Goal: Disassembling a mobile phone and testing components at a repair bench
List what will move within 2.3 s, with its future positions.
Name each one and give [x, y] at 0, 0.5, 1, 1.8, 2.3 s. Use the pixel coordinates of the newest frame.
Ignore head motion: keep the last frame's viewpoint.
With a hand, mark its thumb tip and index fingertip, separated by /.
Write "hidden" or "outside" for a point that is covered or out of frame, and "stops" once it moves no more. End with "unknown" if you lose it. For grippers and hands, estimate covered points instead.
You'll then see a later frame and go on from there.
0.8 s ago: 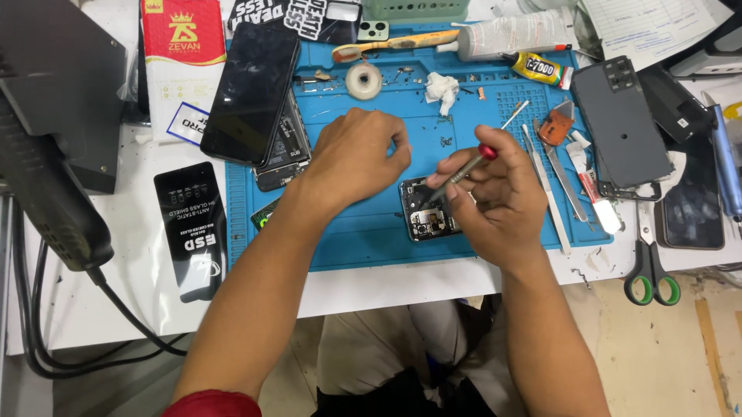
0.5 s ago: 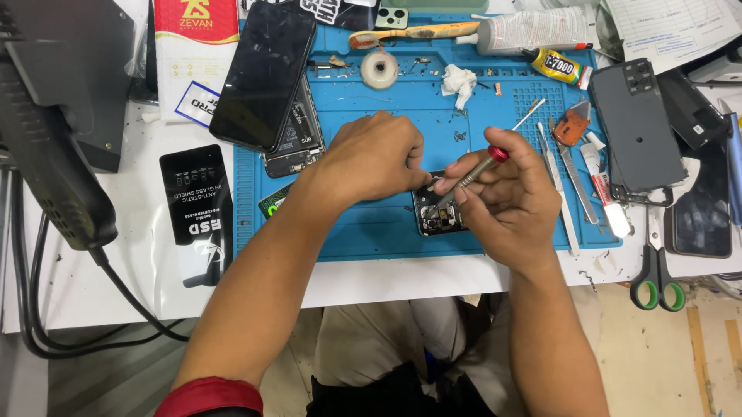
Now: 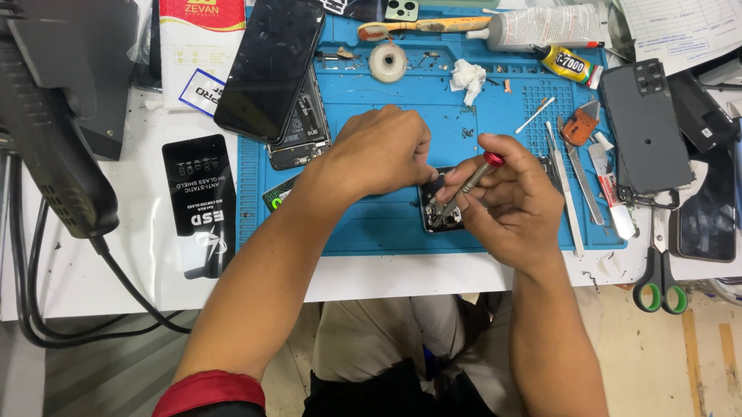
precision screwdriver with red cap: [470, 184] [454, 208] [465, 203] [473, 209] [477, 209]
left hand: [430, 176]/[407, 174] [422, 171]/[406, 176] [424, 171]/[406, 175] [419, 217]/[425, 217] [422, 225]/[432, 221]
right hand: [458, 197]/[483, 141] [445, 222]/[449, 188] [461, 214]/[483, 171] [463, 225]/[492, 174] [465, 224]/[504, 172]

